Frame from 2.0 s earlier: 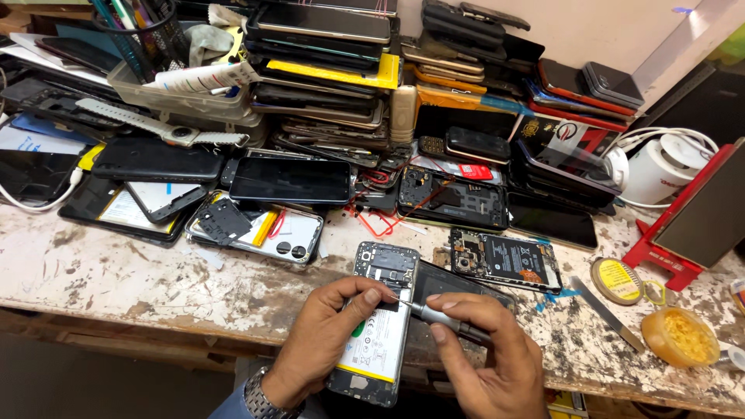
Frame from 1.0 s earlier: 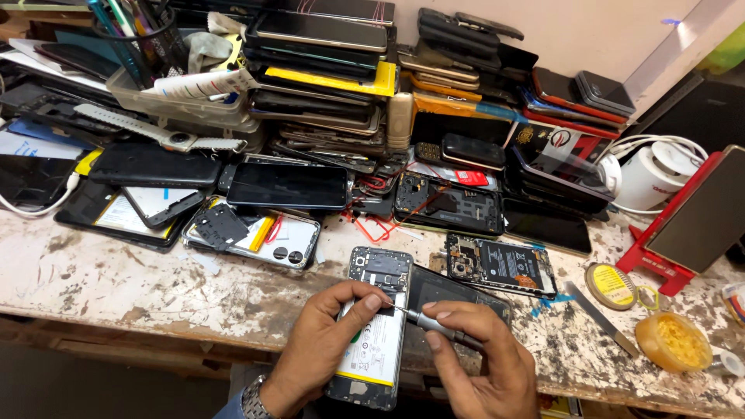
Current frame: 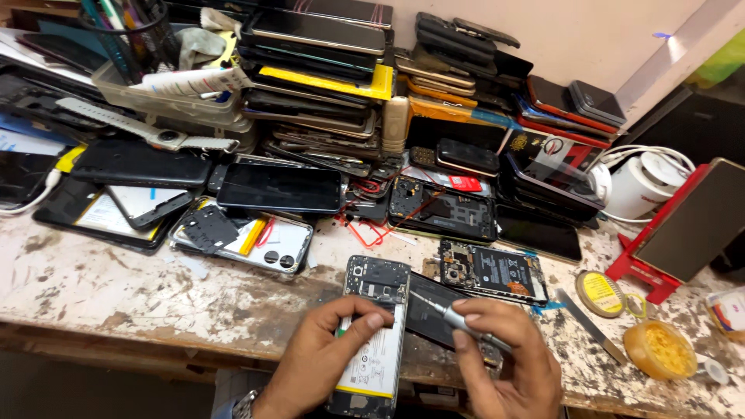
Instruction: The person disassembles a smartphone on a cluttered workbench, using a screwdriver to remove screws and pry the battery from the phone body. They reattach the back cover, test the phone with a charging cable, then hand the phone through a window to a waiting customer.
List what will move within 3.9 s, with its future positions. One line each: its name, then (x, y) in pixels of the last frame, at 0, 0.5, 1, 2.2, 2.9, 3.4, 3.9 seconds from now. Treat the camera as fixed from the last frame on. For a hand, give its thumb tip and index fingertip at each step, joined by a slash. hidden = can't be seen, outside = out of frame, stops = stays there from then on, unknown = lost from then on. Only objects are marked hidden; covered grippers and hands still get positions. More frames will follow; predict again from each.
opened smartphone with white battery: (369, 338) (385, 341) (384, 345) (389, 345) (386, 330) (381, 310) (376, 290)
silver precision screwdriver: (459, 320) (441, 297) (457, 301) hidden hidden hidden hidden
left hand: (379, 321)/(388, 324) (394, 340)/(395, 342) (395, 346)/(396, 348) (397, 349)/(398, 345) (393, 335)/(395, 334) unknown
right hand: (456, 334)/(471, 318) (441, 315)/(452, 293) (456, 315)/(478, 285) (425, 303)/(422, 273) (424, 301)/(421, 275) unknown

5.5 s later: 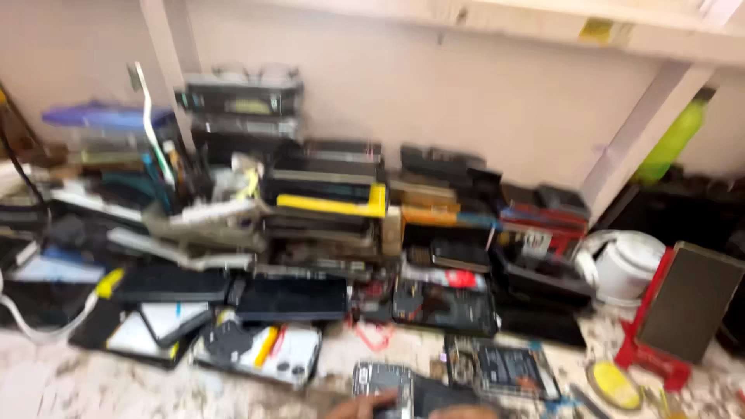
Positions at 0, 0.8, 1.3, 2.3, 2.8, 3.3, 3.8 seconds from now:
opened smartphone with white battery: (383, 396) outside outside outside (302, 412) (328, 405) (335, 404)
silver precision screwdriver: hidden outside outside (521, 413) outside outside outside
left hand: (375, 389)/(391, 382) outside/(366, 360) outside/(368, 357) outside/(350, 358) (279, 397)/(319, 362) (302, 390)/(356, 370) (310, 387)/(364, 366)
right hand: outside/(460, 413) outside outside outside/(525, 407) outside outside outside

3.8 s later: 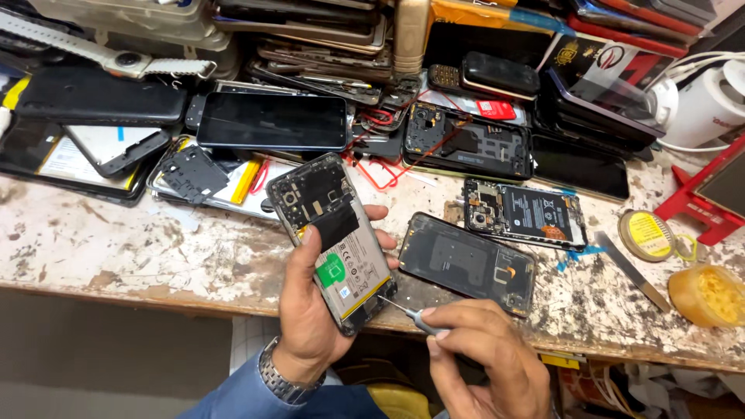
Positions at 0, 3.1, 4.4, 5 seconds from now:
opened smartphone with white battery: (334, 244) (322, 211) (373, 270) (398, 284)
silver precision screwdriver: (426, 324) hidden (518, 290) (483, 305)
left hand: (304, 228)/(368, 207) (306, 209)/(356, 206) (381, 256)/(349, 200) (409, 273)/(413, 268)
right hand: (426, 336)/(452, 332) (380, 282)/(385, 258) (505, 292)/(536, 281) (475, 307)/(523, 298)

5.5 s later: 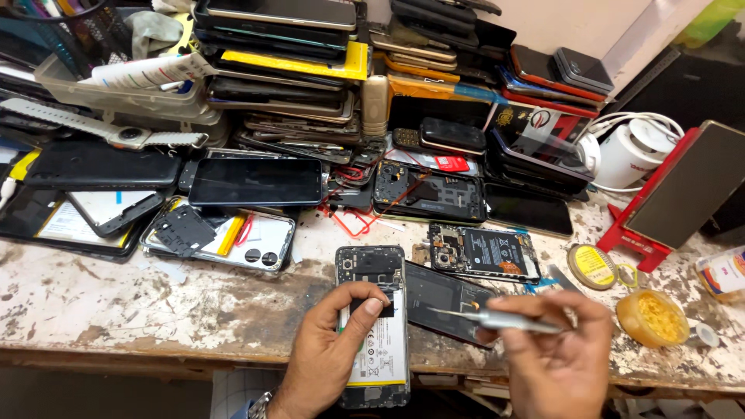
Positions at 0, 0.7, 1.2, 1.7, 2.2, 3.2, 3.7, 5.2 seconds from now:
opened smartphone with white battery: (372, 327) (375, 330) (362, 332) (375, 334) (377, 337) (349, 350) (345, 348) (363, 348)
silver precision screwdriver: (503, 320) hidden hidden hidden hidden hidden (552, 325) (446, 346)
maroon phone back cover with black inside: (443, 303) (443, 303) (443, 303) (443, 303) (443, 303) (423, 312) (412, 316) (412, 316)
left hand: (376, 306)/(384, 305) (377, 314)/(380, 309) (374, 318)/(375, 313) (386, 319)/(387, 314) (391, 328)/(391, 321) (358, 343)/(360, 334) (353, 341)/(354, 332) (375, 334)/(379, 331)
right hand: (514, 320)/(547, 292) (394, 321)/(397, 302) (395, 326)/(403, 308) (398, 319)/(406, 307) (405, 329)/(413, 325) (471, 308)/(476, 302) (587, 284)/(556, 288) (444, 356)/(476, 335)

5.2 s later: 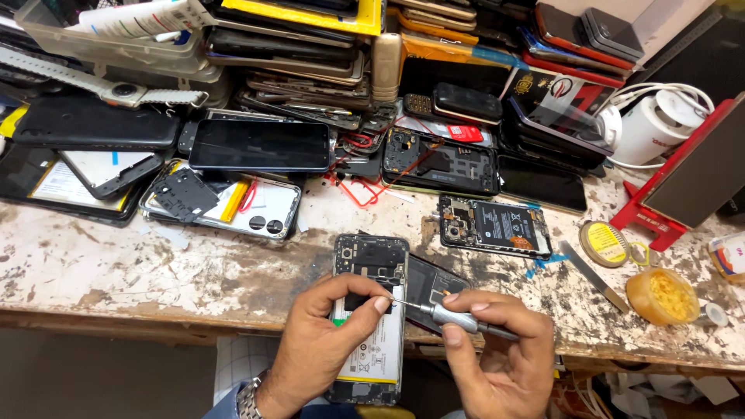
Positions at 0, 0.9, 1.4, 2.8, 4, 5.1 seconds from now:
opened smartphone with white battery: (369, 319) (366, 324) (348, 275) (327, 265) (327, 266) (321, 275)
silver precision screwdriver: (454, 319) (453, 320) (523, 324) (432, 347) (394, 369) (393, 385)
left hand: (382, 305)/(385, 302) (372, 306)/(380, 300) (341, 252)/(320, 195) (302, 237)/(300, 177) (311, 235)/(301, 181) (313, 251)/(300, 189)
right hand: (451, 328)/(485, 309) (443, 330)/(475, 309) (523, 323)/(569, 323) (435, 354)/(458, 341) (403, 377)/(428, 366) (408, 403)/(417, 369)

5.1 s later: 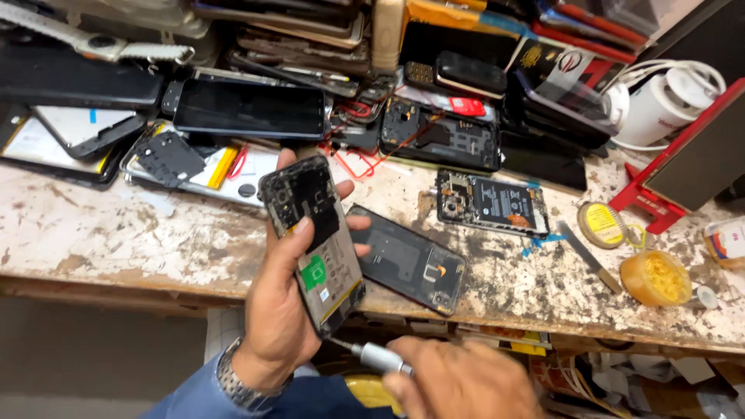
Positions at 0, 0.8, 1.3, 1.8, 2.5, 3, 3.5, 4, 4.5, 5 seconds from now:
opened smartphone with white battery: (313, 247) (318, 242) (313, 244) (310, 239) (280, 245) (265, 271) (316, 302) (368, 305) (356, 287) (362, 250)
silver precision screwdriver: (383, 358) (388, 348) (382, 353) (378, 338) (522, 265) (516, 253) stops
maroon phone back cover with black inside: (405, 260) (405, 260) (405, 260) (405, 260) (405, 260) (403, 260) (440, 283) (535, 282) (543, 229) (364, 260)
left hand: (304, 221)/(292, 157) (308, 218)/(296, 155) (305, 214)/(290, 152) (293, 210)/(282, 153) (255, 213)/(299, 178) (253, 240)/(304, 218) (307, 271)/(357, 269) (331, 241)/(423, 251) (296, 223)/(382, 215) (322, 220)/(366, 196)
right hand: (398, 376)/(407, 344) (410, 363)/(412, 338) (399, 365)/(401, 337) (395, 346)/(401, 326) (511, 272)/(526, 263) (420, 315)/(441, 247) (476, 326)/(495, 241) (459, 325)/(496, 213) (524, 284)/(522, 198) (370, 324)/(386, 248)

